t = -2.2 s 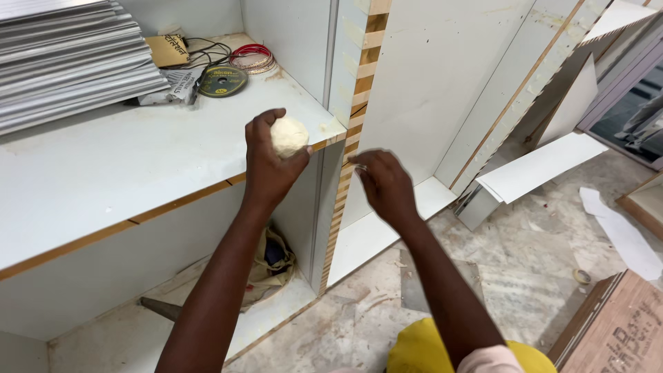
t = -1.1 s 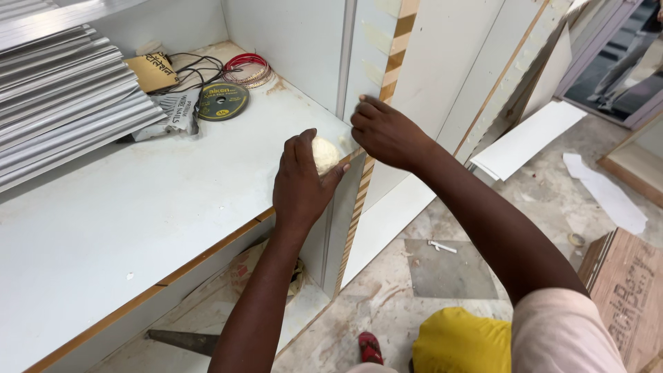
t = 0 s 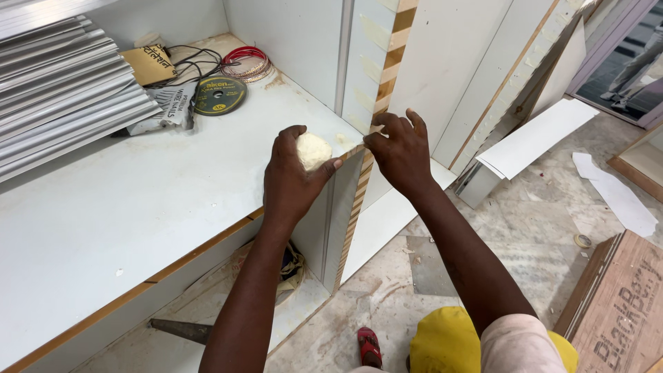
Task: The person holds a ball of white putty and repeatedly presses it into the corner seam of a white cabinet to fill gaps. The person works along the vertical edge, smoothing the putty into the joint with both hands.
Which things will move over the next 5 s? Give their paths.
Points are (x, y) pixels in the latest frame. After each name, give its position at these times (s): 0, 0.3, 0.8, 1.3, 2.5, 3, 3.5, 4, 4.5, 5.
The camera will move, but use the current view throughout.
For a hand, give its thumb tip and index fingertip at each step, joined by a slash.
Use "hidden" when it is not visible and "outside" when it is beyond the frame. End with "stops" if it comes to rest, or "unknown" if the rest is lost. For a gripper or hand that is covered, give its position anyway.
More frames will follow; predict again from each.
cream-white ball of wadded tape: (313, 151) (311, 152) (312, 153) (311, 152) (324, 151) (321, 153) (331, 178) (351, 206) (295, 175) (297, 170)
masking tape strip: (374, 132) (367, 148) (366, 158) (355, 161) (346, 161) (338, 166) hidden hidden hidden hidden
left hand: (341, 162)/(300, 128) (340, 161)/(299, 128) (339, 163)/(300, 129) (337, 162)/(302, 125) (345, 177)/(319, 127) (329, 152)/(315, 132) (319, 170)/(324, 153) (317, 192)/(324, 182) (306, 163)/(301, 156) (308, 153)/(303, 154)
right hand: (370, 141)/(371, 143) (375, 150)/(371, 150) (384, 174)/(375, 163) (347, 186)/(349, 175) (368, 163)/(355, 164) (349, 167)/(342, 170) (341, 190)/(350, 167) (343, 239)/(358, 189) (355, 145)/(342, 127) (344, 122)/(336, 123)

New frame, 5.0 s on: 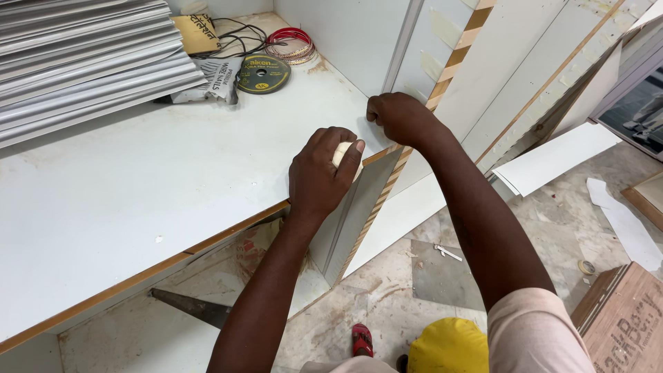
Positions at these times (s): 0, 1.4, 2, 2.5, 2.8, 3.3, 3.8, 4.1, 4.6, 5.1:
cream-white ball of wadded tape: (345, 159) (346, 157) (347, 157) (345, 158) (345, 160) (344, 161) (349, 157) (382, 195) (372, 213) (371, 216)
masking tape strip: hidden (387, 134) (390, 136) (396, 148) (398, 152) (396, 157) (365, 247) (391, 213) (379, 218) (382, 224)
left hand: (360, 143)/(352, 143) (359, 141)/(352, 141) (361, 142)/(354, 142) (360, 142)/(353, 143) (359, 142)/(353, 144) (352, 141)/(348, 142) (361, 141)/(351, 138) (394, 187)/(382, 178) (358, 211)/(356, 200) (364, 211)/(361, 200)
right hand: (386, 119)/(378, 118) (394, 134)/(395, 126) (391, 149)/(394, 130) (403, 157)/(401, 152) (409, 163)/(405, 160) (408, 169)/(404, 165) (376, 257)/(372, 249) (416, 218)/(404, 214) (407, 215)/(391, 219) (400, 220)/(391, 225)

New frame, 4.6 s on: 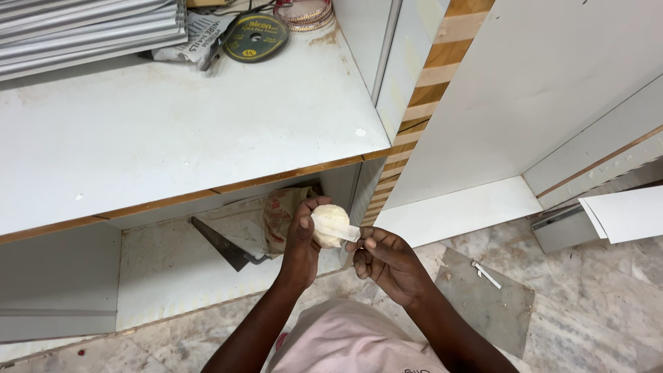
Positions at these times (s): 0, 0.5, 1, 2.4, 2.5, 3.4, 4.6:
cream-white ball of wadded tape: (329, 225) (329, 228) (321, 227) (319, 284) (314, 287) (352, 246) hidden
left hand: (302, 221)/(326, 202) (318, 221)/(326, 206) (316, 231)/(320, 221) (302, 266)/(324, 261) (295, 269)/(318, 263) (352, 254)/(350, 219) (372, 109)/(373, 101)
right hand: (372, 238)/(356, 236) (366, 240)/(356, 242) (357, 236)/(351, 242) (285, 201)/(276, 181) (265, 207)/(249, 188) (368, 270)/(364, 216) (364, 246)/(354, 242)

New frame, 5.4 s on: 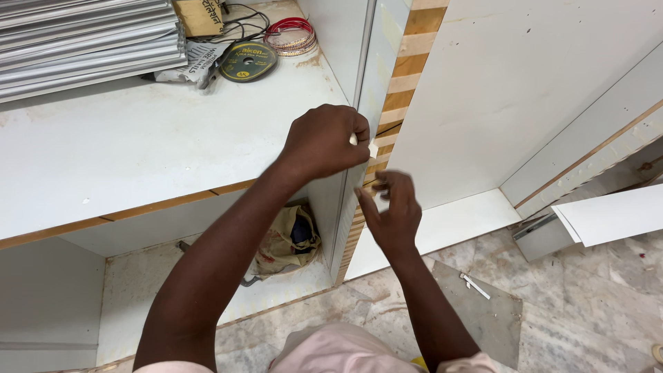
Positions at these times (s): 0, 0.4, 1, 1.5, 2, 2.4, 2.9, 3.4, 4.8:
cream-white ball of wadded tape: (353, 140) (356, 161) (332, 146) (376, 215) (390, 192) (385, 189) (391, 198) (426, 207) (417, 206)
masking tape strip: (373, 150) (380, 162) (426, 135) (430, 136) (425, 139) (426, 136) (448, 108) (486, 169) (435, 246)
left hand: (359, 153)/(355, 151) (371, 172)/(365, 168) (305, 100)/(329, 118) (357, 175)/(380, 188) (381, 178)/(391, 161) (396, 192)/(388, 166) (391, 195)/(396, 175) (440, 227)/(427, 158) (423, 235)/(426, 172)
right hand: (358, 189)/(380, 175) (382, 165)/(386, 157) (439, 136)/(430, 135) (448, 137)/(430, 132) (441, 142)/(427, 137) (442, 138)/(429, 133) (467, 106)/(455, 105) (509, 162)/(496, 165) (414, 252)/(424, 226)

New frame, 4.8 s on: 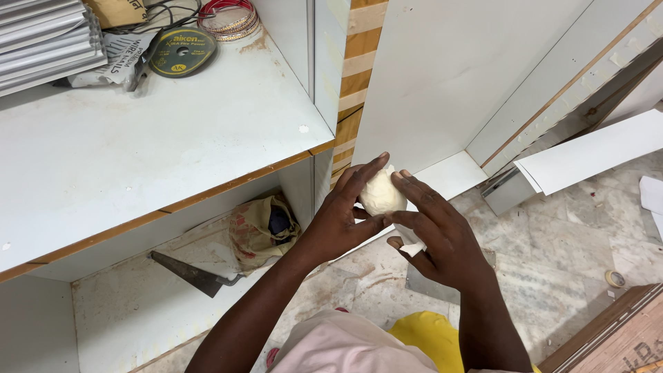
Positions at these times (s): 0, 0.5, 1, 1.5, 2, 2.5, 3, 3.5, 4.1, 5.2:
cream-white ball of wadded tape: (382, 193) (381, 197) (378, 209) (371, 201) (358, 203) (354, 202) (311, 139) (316, 138) (316, 133) (316, 130)
left hand: (392, 221)/(388, 155) (395, 229)/(382, 171) (390, 237)/(379, 173) (374, 211)/(375, 173) (384, 224)/(375, 175) (382, 214)/(370, 191) (321, 127)/(311, 112) (318, 119)/(315, 110) (328, 113)/(321, 110) (321, 107)/(318, 105)
right hand: (385, 240)/(392, 213) (378, 232)/(400, 185) (391, 223)/(388, 190) (362, 227)/(374, 184) (376, 211)/(373, 192) (384, 194)/(383, 178) (360, 86)/(345, 71) (356, 85)/(348, 71) (349, 71)/(347, 61) (368, 59)/(363, 61)

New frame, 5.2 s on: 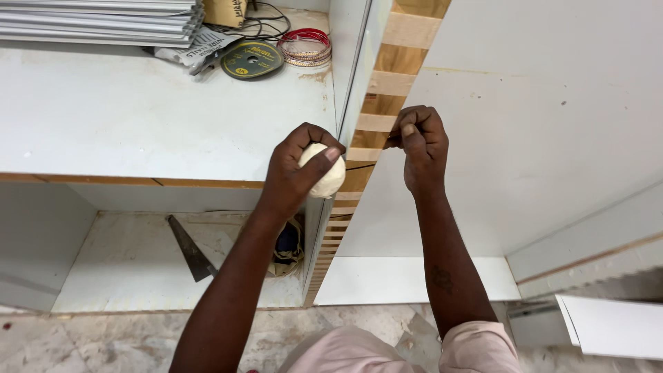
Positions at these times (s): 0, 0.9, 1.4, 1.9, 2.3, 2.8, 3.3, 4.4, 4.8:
cream-white ball of wadded tape: (322, 170) (329, 176) (328, 174) (323, 174) (321, 166) (294, 128) (335, 142) (329, 151) (297, 161)
masking tape strip: (363, 154) (363, 154) (363, 154) (395, 165) (362, 201) (320, 126) (315, 119) (309, 129) (325, 167)
left hand: (333, 152)/(334, 149) (334, 152)/(334, 150) (336, 152)/(335, 150) (333, 151)/(332, 150) (328, 148)/(328, 137) (262, 108)/(302, 107) (298, 156)/(315, 117) (325, 165)/(315, 123) (318, 183)/(296, 128)
right hand: (403, 124)/(398, 124) (381, 131)/(386, 127) (382, 137)/(381, 130) (398, 162)/(397, 162) (371, 220)/(374, 218) (272, 172)/(298, 112) (262, 179)/(303, 114) (272, 205)/(301, 142) (344, 235)/(336, 183)

